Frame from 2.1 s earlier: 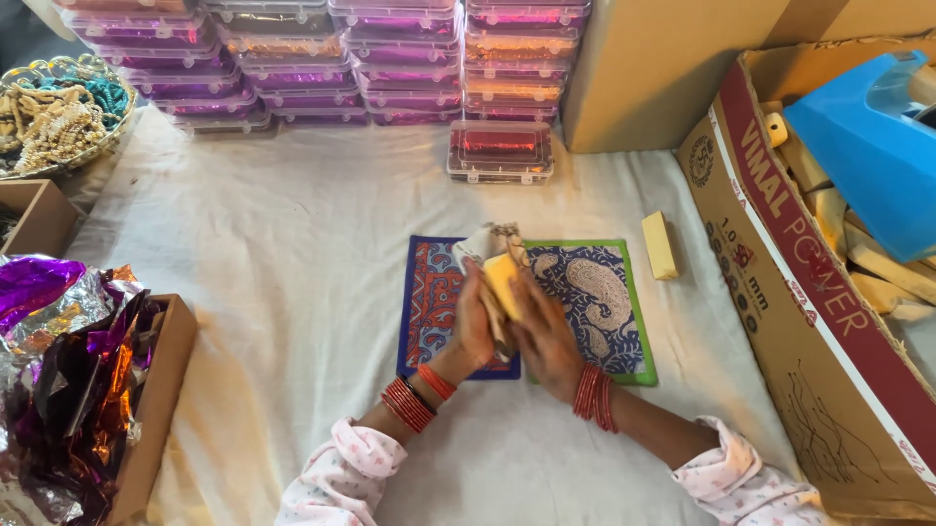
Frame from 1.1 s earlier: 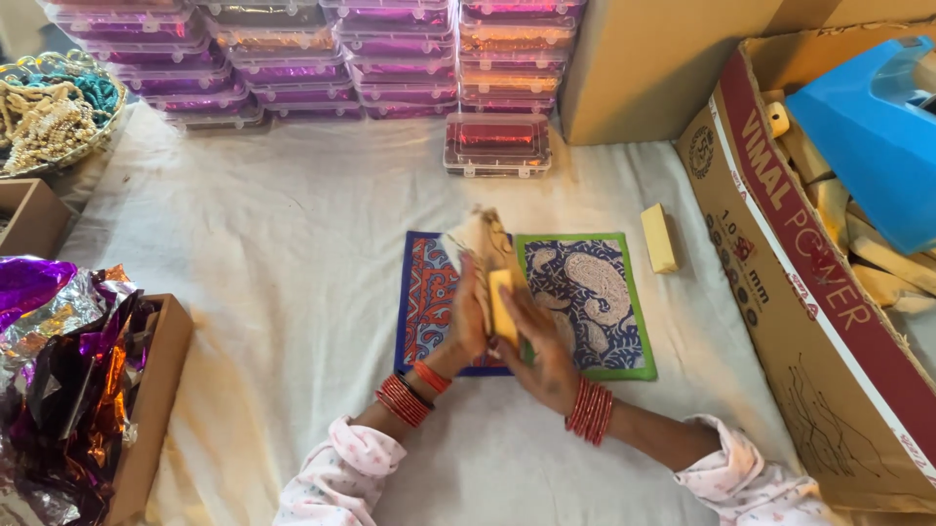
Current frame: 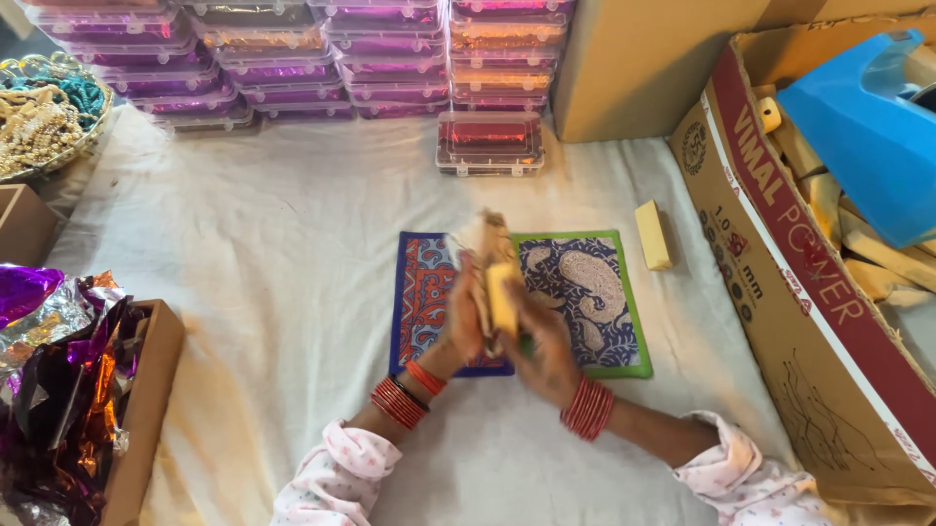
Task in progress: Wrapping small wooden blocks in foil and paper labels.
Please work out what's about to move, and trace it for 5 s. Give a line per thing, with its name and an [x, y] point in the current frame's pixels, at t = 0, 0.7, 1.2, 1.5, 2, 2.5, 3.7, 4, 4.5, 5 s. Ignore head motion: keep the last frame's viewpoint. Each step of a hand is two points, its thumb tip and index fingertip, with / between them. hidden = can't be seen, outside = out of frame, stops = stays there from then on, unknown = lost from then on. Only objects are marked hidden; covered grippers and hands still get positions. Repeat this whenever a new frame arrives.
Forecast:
small wooden block: [502, 298] [492, 307] [496, 301] [544, 252] [517, 273] [499, 297] [509, 276] [515, 277] [550, 244] [555, 241]
folded worn sandpaper sheet: [487, 263] [485, 263] [484, 260] [526, 304] [495, 279] [484, 264] [488, 274] [493, 279] [517, 293] [521, 292]
left hand: [462, 257]/[501, 258] [452, 254]/[499, 258] [460, 267]/[502, 272] [518, 295]/[545, 279] [484, 269]/[522, 259] [461, 258]/[505, 253] [475, 265]/[516, 265] [478, 264]/[517, 268] [503, 283]/[535, 275] [505, 284]/[541, 277]
right hand: [507, 324]/[519, 271] [497, 338]/[511, 281] [507, 331]/[521, 277] [545, 291]/[555, 244] [518, 316]/[519, 264] [501, 342]/[501, 289] [506, 326]/[517, 271] [519, 316]/[536, 267] [543, 287]/[561, 242] [538, 288]/[556, 243]

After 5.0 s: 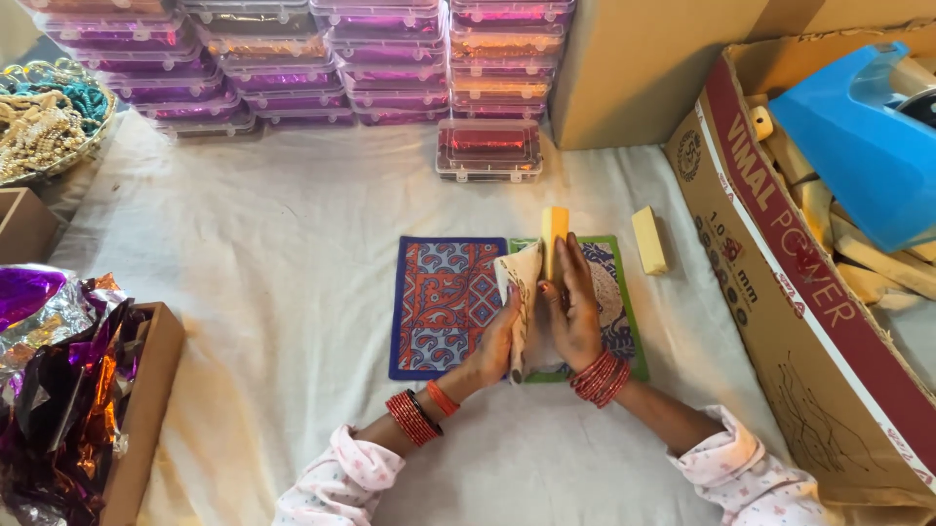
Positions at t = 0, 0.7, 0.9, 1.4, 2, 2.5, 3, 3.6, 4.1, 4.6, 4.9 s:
small wooden block: [554, 243] [520, 277] [500, 292] [491, 302] [490, 299] [480, 315] [484, 306] [481, 315] [494, 293] [507, 284] [516, 272]
folded worn sandpaper sheet: [521, 294] [497, 275] [482, 265] [482, 258] [476, 258] [473, 262] [476, 260] [477, 265] [478, 265] [485, 269] [492, 280]
left hand: [506, 285]/[541, 279] [484, 273]/[524, 269] [470, 267]/[508, 261] [452, 253]/[497, 250] [453, 257]/[497, 254] [435, 249]/[480, 243] [443, 252]/[487, 251] [439, 249]/[482, 242] [451, 254]/[497, 253] [461, 257]/[506, 257] [476, 270]/[516, 267]
right hand: [538, 288]/[555, 244] [526, 314]/[535, 270] [499, 334]/[506, 283] [499, 343]/[497, 293] [496, 338]/[497, 289] [490, 351]/[489, 302] [496, 341]/[497, 294] [489, 350]/[490, 302] [503, 332]/[506, 290] [507, 329]/[507, 285] [513, 315]/[508, 272]

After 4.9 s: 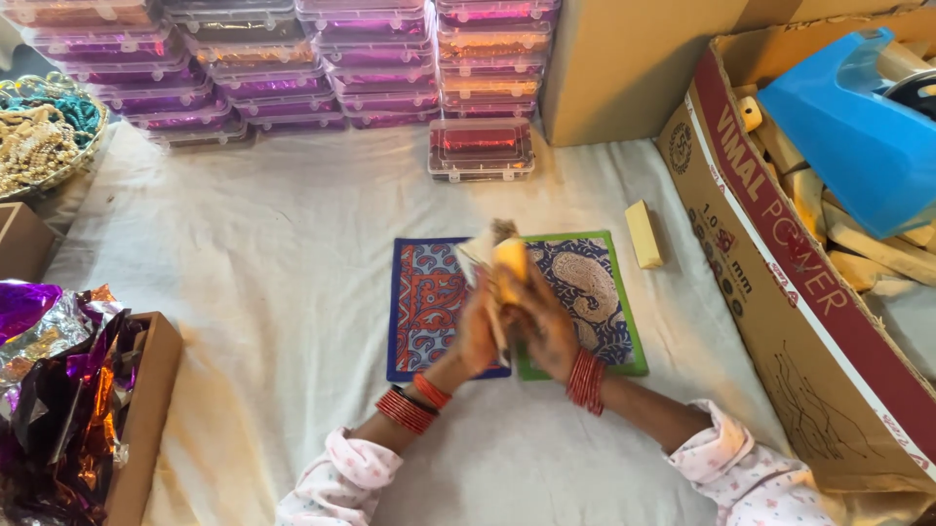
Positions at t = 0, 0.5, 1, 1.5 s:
small wooden block: [510, 270] [518, 273] [494, 279] [513, 276]
folded worn sandpaper sheet: [488, 279] [503, 282] [503, 267] [525, 266]
right hand: [509, 313]/[503, 271] [531, 318]/[515, 272] [510, 313]/[493, 275] [514, 313]/[508, 266]

